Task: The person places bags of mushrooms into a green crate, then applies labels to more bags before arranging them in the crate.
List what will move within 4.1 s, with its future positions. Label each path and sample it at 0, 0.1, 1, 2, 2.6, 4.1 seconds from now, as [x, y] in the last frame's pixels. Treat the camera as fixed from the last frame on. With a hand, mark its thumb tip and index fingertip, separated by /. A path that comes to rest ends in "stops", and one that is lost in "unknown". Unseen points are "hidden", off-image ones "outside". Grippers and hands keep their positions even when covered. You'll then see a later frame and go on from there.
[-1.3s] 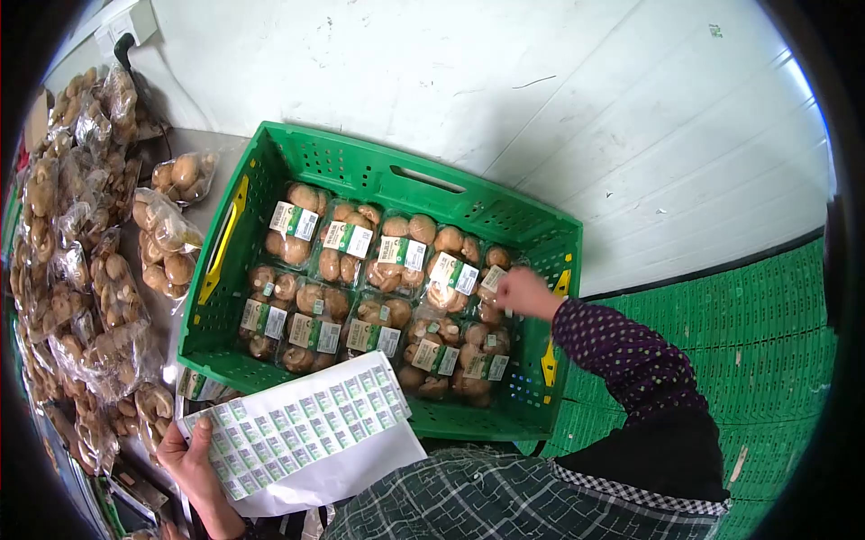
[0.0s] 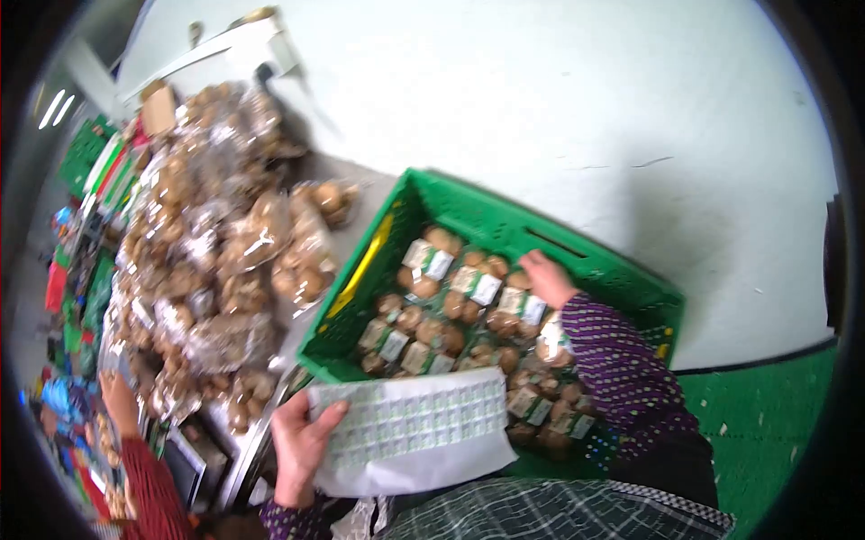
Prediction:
sheet of green and white labels: [409, 432] [404, 422] [406, 422] [262, 286] [233, 183] [239, 190]
clear bag of brown mushrooms: [309, 235] [309, 235] [309, 235] [309, 235] [330, 221] [442, 280]
left hand: [341, 404]/[337, 399] [341, 398]/[337, 392] [344, 389]/[343, 391] [211, 303]/[218, 300] [233, 233]/[235, 229] [376, 313]/[376, 289]
right hand: [533, 276]/[524, 264] [512, 284]/[506, 271] [436, 300]/[438, 301] [398, 248]/[399, 254] [304, 224]/[321, 204] [479, 276]/[474, 269]

